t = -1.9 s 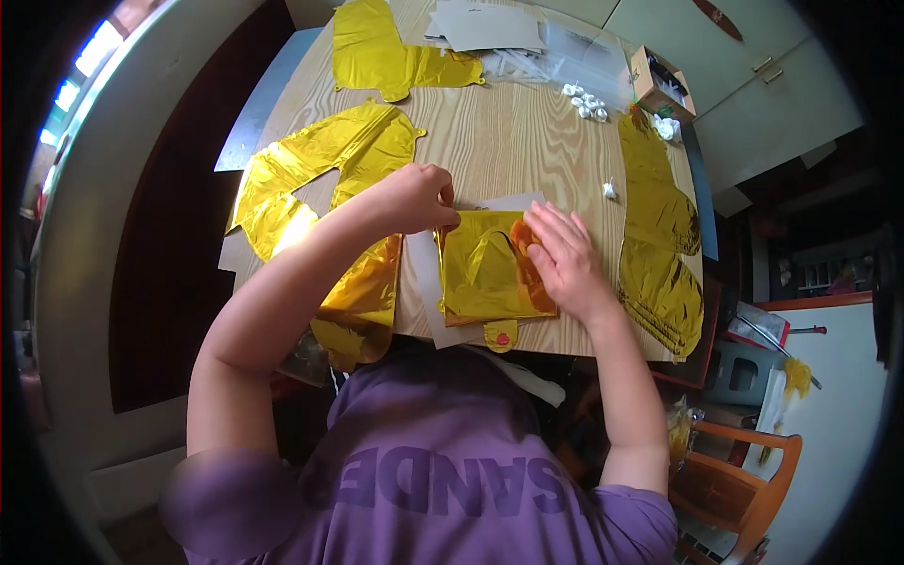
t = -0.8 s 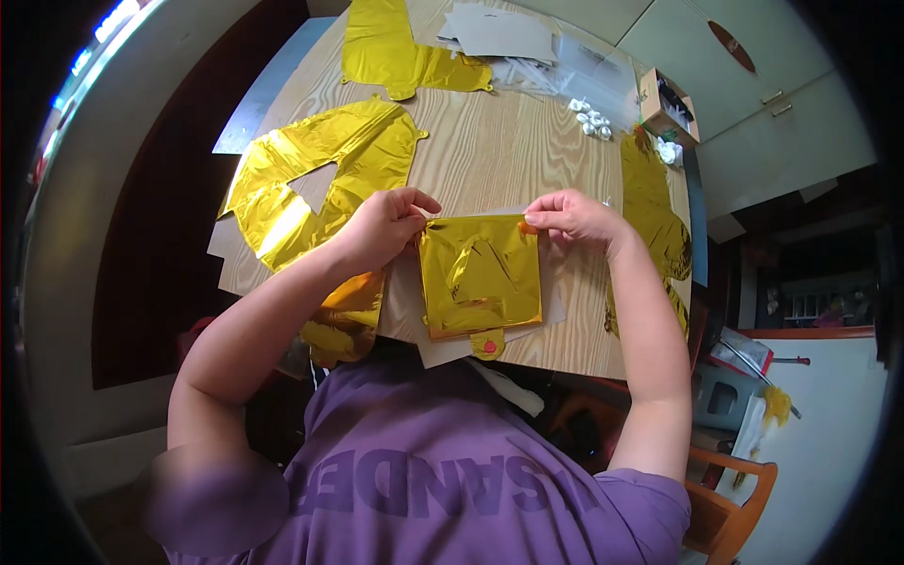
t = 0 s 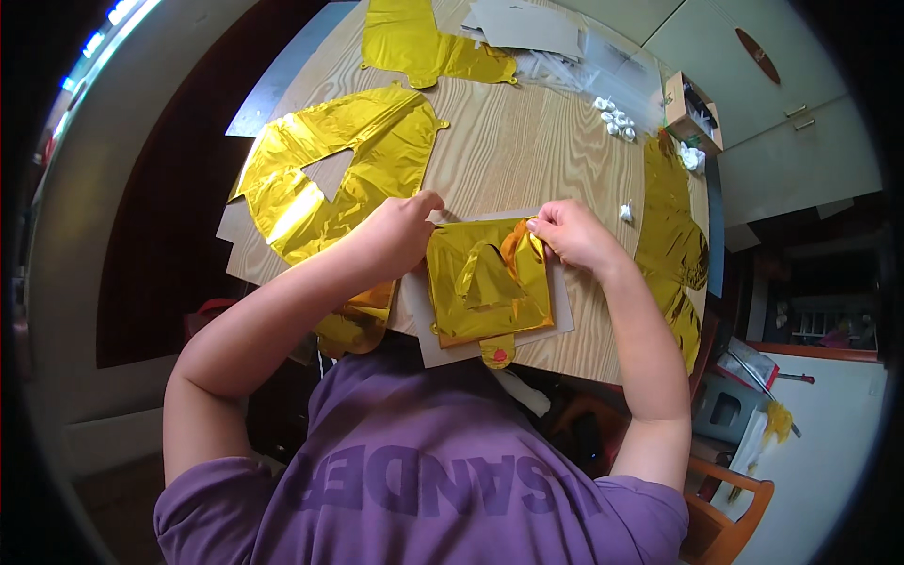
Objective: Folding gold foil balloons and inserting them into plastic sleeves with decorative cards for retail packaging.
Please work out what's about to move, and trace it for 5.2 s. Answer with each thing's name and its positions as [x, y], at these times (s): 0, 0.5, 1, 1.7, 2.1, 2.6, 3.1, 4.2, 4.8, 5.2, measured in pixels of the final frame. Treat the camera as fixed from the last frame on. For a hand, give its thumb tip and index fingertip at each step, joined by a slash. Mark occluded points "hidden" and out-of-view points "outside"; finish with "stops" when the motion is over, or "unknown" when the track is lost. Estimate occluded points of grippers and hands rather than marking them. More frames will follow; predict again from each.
folded gold foil balloon: [490, 280] [495, 282] [493, 277] [490, 274] [495, 282] [503, 273] [514, 248] [517, 252] [509, 269] [500, 271]
left hand: [429, 224]/[435, 205] [434, 243]/[434, 212] [453, 344]/[473, 317] [440, 309]/[468, 283] [437, 289]/[462, 262] [450, 260]/[465, 242] [476, 236]/[477, 224] [463, 267]/[476, 247] [460, 314]/[483, 276] [463, 319]/[471, 223]
right hand: [529, 223]/[541, 238] [535, 224]/[551, 232] [534, 225]/[552, 226] [536, 222]/[559, 227] [548, 345]/[566, 328] [507, 365]/[498, 340] [535, 258]/[534, 245] [569, 304]/[573, 290] [586, 285]/[586, 260] [510, 255]/[528, 203]

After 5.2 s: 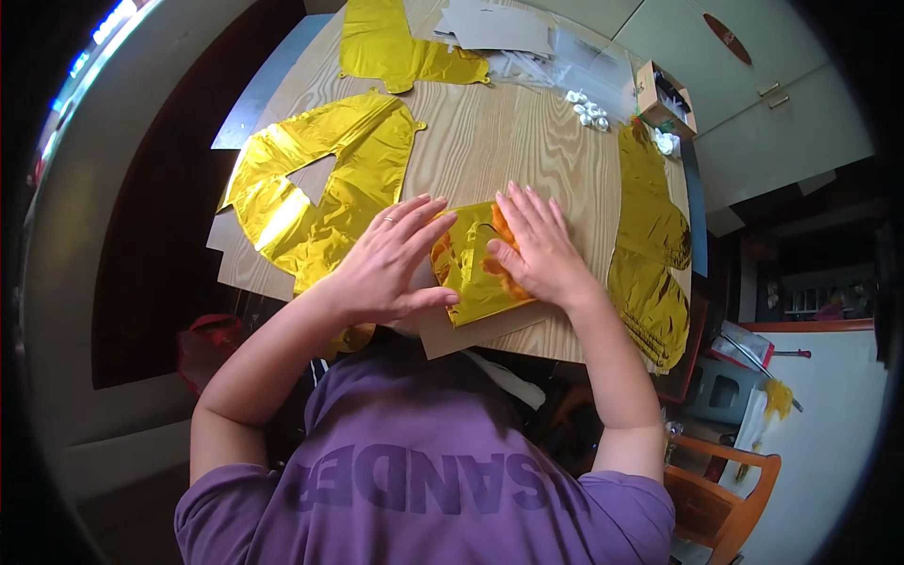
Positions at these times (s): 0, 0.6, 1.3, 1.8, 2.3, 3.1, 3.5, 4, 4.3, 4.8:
folded gold foil balloon: [483, 263] [485, 277] [476, 284] [478, 285] [478, 282] [491, 275] [492, 277] [499, 277] stops
clear plastic sleeve: hidden hidden hidden hidden hidden hidden hidden [584, 79] [590, 83] [559, 114]
left hand: [451, 311]/[451, 217] [436, 325]/[443, 219] [417, 299]/[433, 225] [441, 240]/[438, 212] [436, 239]/[432, 208] [488, 306]/[478, 223] [491, 312]/[476, 235] [491, 313]/[482, 254] [489, 312]/[485, 256] [501, 162]/[527, 86]
right hand: [492, 247]/[506, 196] [489, 275]/[516, 220] [461, 290]/[475, 227] [463, 285]/[477, 224] [458, 301]/[476, 233] [499, 270]/[527, 221] [562, 166]/[563, 162] [582, 71]/[599, 77] [612, 59]/[614, 66] [542, 85]/[555, 94]

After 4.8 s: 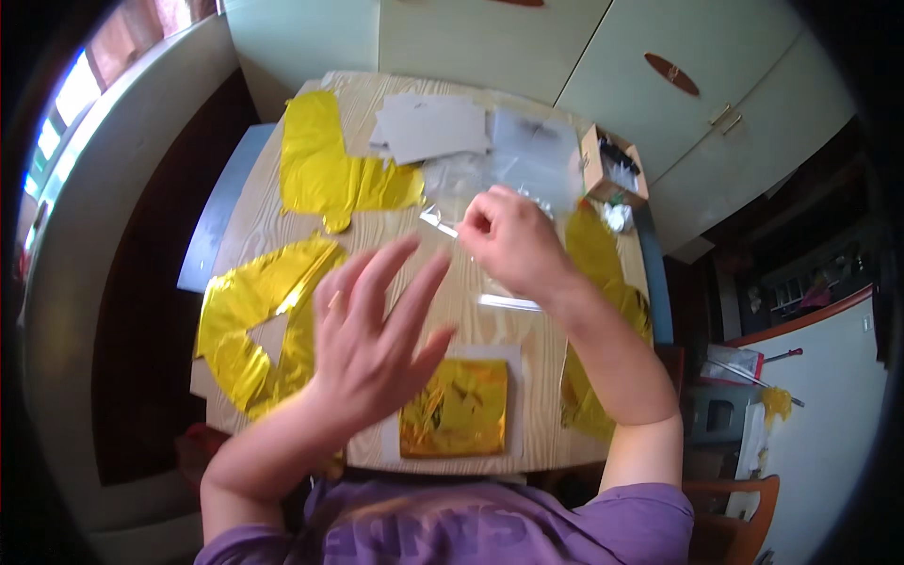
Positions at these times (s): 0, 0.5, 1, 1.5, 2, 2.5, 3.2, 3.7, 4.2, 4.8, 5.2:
folded gold foil balloon: [453, 408] [453, 408] [438, 470] [441, 458] [451, 479] [460, 454] [454, 451] [440, 454] [433, 466] [415, 509] [419, 499]
grey backing card: [452, 408] [452, 408] [437, 467] [443, 452] [449, 474] [464, 447] [459, 443] [441, 445] [432, 457] [414, 502] [418, 492]
clear plastic sleeve: [487, 251] [437, 307] [446, 337] [434, 336] [438, 366] [426, 378] [440, 381] [434, 357] [426, 391] [423, 468] [420, 487]
left hand: [428, 330]/[437, 262] [388, 280]/[408, 254] [398, 360]/[416, 348] [410, 365]/[403, 360] [417, 399]/[417, 393] [406, 412]/[403, 410] [412, 431]/[418, 419] [343, 391]/[341, 365] [379, 454]/[402, 435] [368, 452]/[392, 438] [354, 497]/[367, 496]
right hand: [466, 222]/[481, 227] [483, 361]/[493, 356] [477, 453]/[483, 427] [469, 487]/[464, 476] [489, 493]/[483, 468] [490, 474]/[490, 453] [473, 473]/[476, 452] [469, 482]/[470, 453] [465, 482]/[453, 457] [496, 465]/[478, 457] [487, 497]/[469, 500]

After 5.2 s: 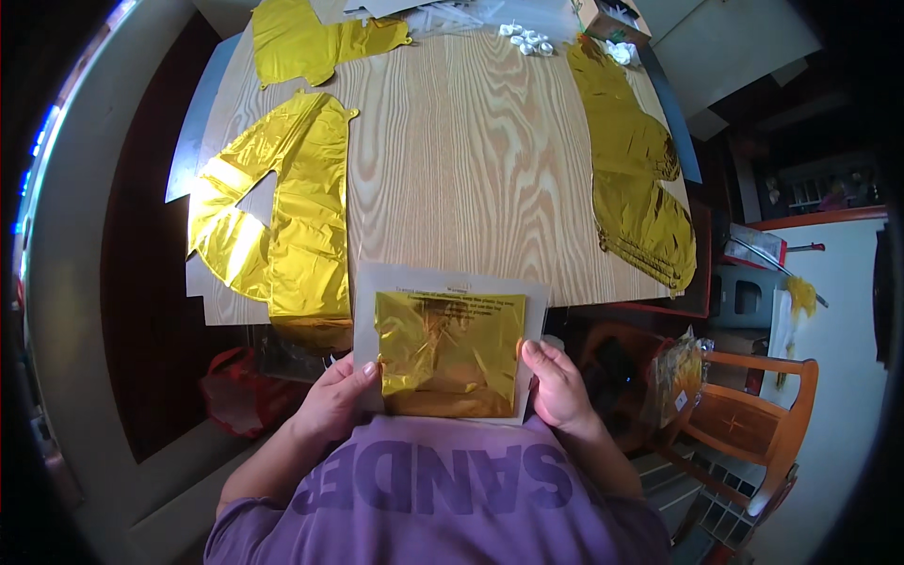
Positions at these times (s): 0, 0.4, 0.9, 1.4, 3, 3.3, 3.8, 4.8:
folded gold foil balloon: [449, 353] [445, 329] [458, 298] [459, 285] [460, 266] [464, 236] [458, 232] [450, 249]
grey backing card: [448, 347] [449, 322] [455, 304] [454, 299] [455, 272] [460, 243] [454, 235] [449, 239]
clear plastic sleeve: [449, 339] [449, 322] [454, 300] [454, 299] [455, 273] [461, 245] [454, 236] [450, 241]
left hand: [372, 363]/[388, 362] [381, 382]/[393, 356] [407, 354]/[396, 329] [417, 375]/[391, 324] [422, 348]/[415, 322] [430, 315]/[430, 305] [430, 307]/[429, 296] [387, 282]/[382, 239]
right hand: [529, 344]/[508, 350] [522, 359]/[509, 347] [515, 367]/[516, 322] [517, 371]/[516, 320] [517, 339]/[542, 348] [464, 343]/[468, 317] [439, 344]/[442, 288] [418, 328]/[422, 265]

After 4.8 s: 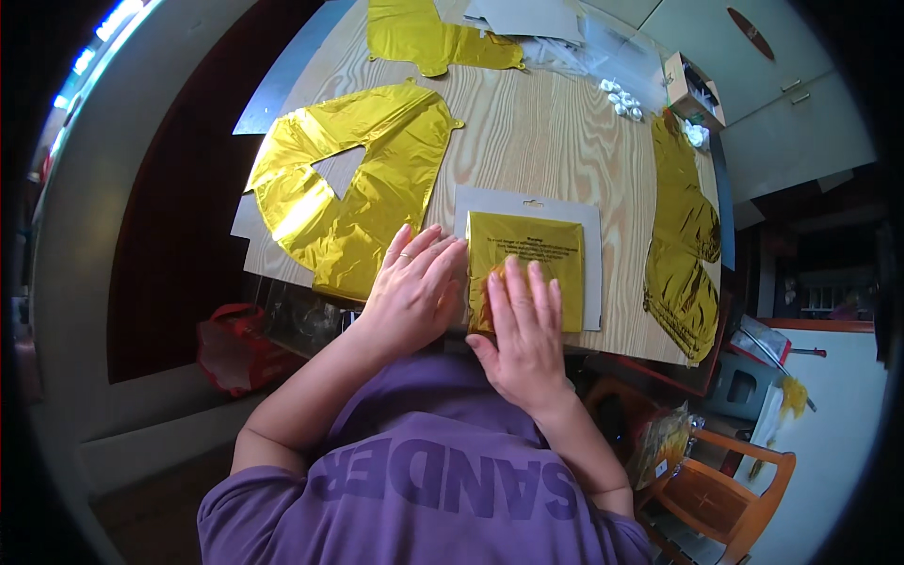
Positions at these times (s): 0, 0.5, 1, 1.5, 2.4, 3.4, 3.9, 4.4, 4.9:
clear plastic straw: hidden hidden hidden hidden hidden hidden [563, 354] [537, 356] [572, 312]
left hand: [452, 286]/[462, 244] [449, 284]/[463, 247] [451, 314]/[456, 283] [458, 340]/[463, 309] [476, 350]/[514, 292] [495, 340]/[510, 311] [488, 337]/[497, 320] [493, 318]/[502, 307] [493, 319]/[499, 313]
right hand: [470, 338]/[493, 279] [457, 345]/[469, 284] [569, 354]/[589, 326] [564, 356]/[578, 330] [564, 354]/[573, 328] [575, 99]/[579, 97] [587, 359]/[596, 355] [552, 369]/[563, 371] [562, 342]/[591, 314]

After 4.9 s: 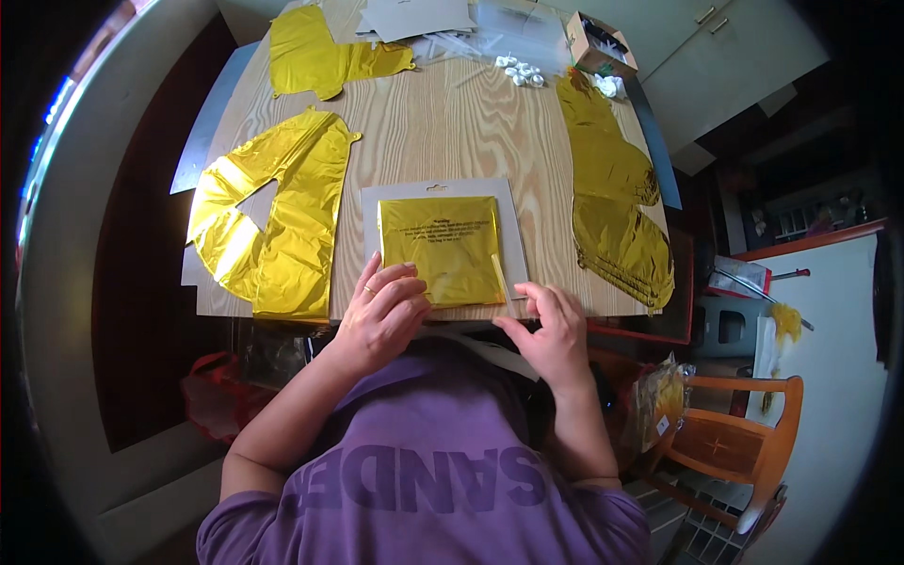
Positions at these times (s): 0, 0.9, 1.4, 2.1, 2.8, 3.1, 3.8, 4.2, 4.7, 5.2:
folded gold foil balloon: [441, 251] [441, 250] [441, 251] [438, 247] [438, 253] [435, 253] [438, 256] [434, 256] [438, 248] [440, 271]
grey backing card: [444, 244] [445, 243] [444, 244] [443, 241] [442, 246] [437, 248] [439, 250] [437, 250] [442, 242] [444, 264]
clear plastic straw: [503, 285] [488, 268] [492, 241] [493, 238] [493, 245] [492, 244] [496, 249] [491, 245] [494, 245] [495, 256]
left hand: [424, 310]/[425, 302] [433, 313]/[440, 295] [432, 313]/[441, 296] [458, 320]/[484, 308] [456, 357]/[460, 344] [282, 368]/[289, 373] [354, 380]/[345, 348] [371, 314]/[367, 300] [409, 322]/[433, 281] [401, 326]/[422, 294]
right hand: [501, 318]/[522, 283] [502, 310]/[498, 276] [502, 306]/[494, 272] [524, 323]/[527, 316] [492, 333]/[505, 327] [492, 330]/[505, 324] [509, 338]/[502, 303] [506, 299]/[520, 300] [500, 292]/[527, 288] [517, 272]/[538, 234]

